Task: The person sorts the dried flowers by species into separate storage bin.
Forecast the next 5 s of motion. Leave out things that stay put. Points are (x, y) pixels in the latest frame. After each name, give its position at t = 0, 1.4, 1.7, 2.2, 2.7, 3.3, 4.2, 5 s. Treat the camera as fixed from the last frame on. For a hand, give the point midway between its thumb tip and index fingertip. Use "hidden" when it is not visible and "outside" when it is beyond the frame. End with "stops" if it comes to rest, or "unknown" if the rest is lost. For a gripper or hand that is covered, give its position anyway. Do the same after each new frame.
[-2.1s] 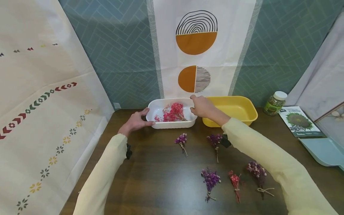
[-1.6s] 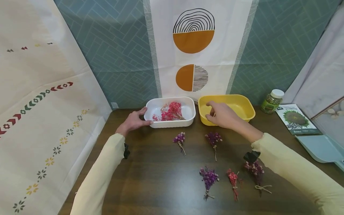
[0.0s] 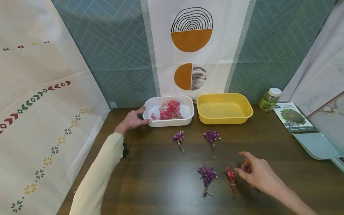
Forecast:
small red dried flower bunch: (231, 178) (231, 176) (230, 176) (230, 175) (228, 169) (220, 158) (207, 132) (191, 111)
right hand: (235, 163) (230, 180) (230, 180) (230, 179) (228, 173) (220, 161) (206, 135) (192, 114)

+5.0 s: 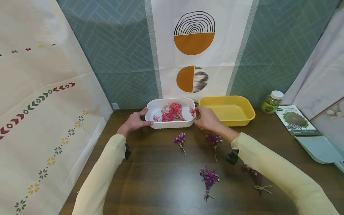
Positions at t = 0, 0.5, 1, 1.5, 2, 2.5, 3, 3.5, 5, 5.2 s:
small red dried flower bunch: (193, 113) (189, 106) (186, 106) (183, 115) hidden hidden hidden hidden hidden hidden
right hand: (194, 116) (189, 109) (186, 108) (185, 108) (194, 108) (219, 112) (235, 113) (248, 112) stops

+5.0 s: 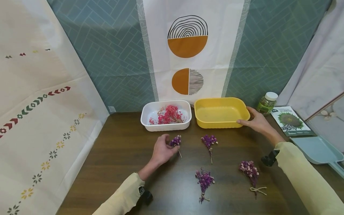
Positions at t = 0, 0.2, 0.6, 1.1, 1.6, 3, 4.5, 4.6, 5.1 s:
small purple dried flower sprig: (176, 143) (175, 143) (176, 143) (176, 144) (178, 144) (197, 124) (212, 107) (212, 108) (213, 112)
left hand: (173, 142) (175, 143) (176, 145) (176, 146) (175, 146) (195, 125) (209, 109) stops

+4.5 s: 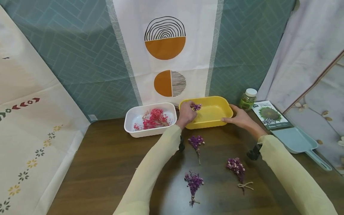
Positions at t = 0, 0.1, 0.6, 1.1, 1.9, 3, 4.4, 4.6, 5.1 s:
small purple dried flower sprig: (196, 107) (197, 108) (198, 112) (193, 115) stops
long-stemmed purple dried flower sprig: (197, 145) (197, 145) (197, 145) (197, 145) (197, 145) (196, 143) (202, 133) (202, 128) (204, 109)
left hand: (193, 109) (194, 110) (196, 109) (193, 121) (196, 142) (193, 144) (199, 133) (200, 128) (202, 110)

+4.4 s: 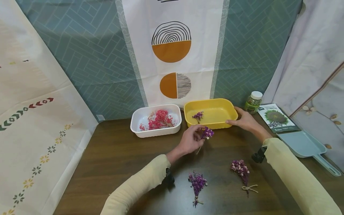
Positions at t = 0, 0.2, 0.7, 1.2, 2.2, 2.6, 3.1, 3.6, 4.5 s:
long-stemmed purple dried flower sprig: (206, 134) (206, 129) (209, 111) (211, 111) (213, 120) stops
left hand: (203, 135) (204, 130) (206, 112) (208, 111) (210, 113) (208, 129) (200, 158) (199, 178) (199, 181)

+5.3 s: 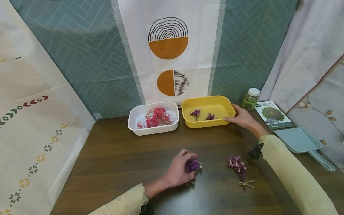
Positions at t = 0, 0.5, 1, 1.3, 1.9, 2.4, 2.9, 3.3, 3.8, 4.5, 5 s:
bushy purple dried flower bunch: (193, 167) (196, 148) (200, 133) (202, 125) (206, 112) (207, 106) (208, 106) (206, 109) (204, 112) stops
left hand: (195, 165) (198, 145) (202, 131) (204, 123) (208, 110) (207, 104) (208, 104) (207, 106) (209, 113) (232, 157) (236, 163)

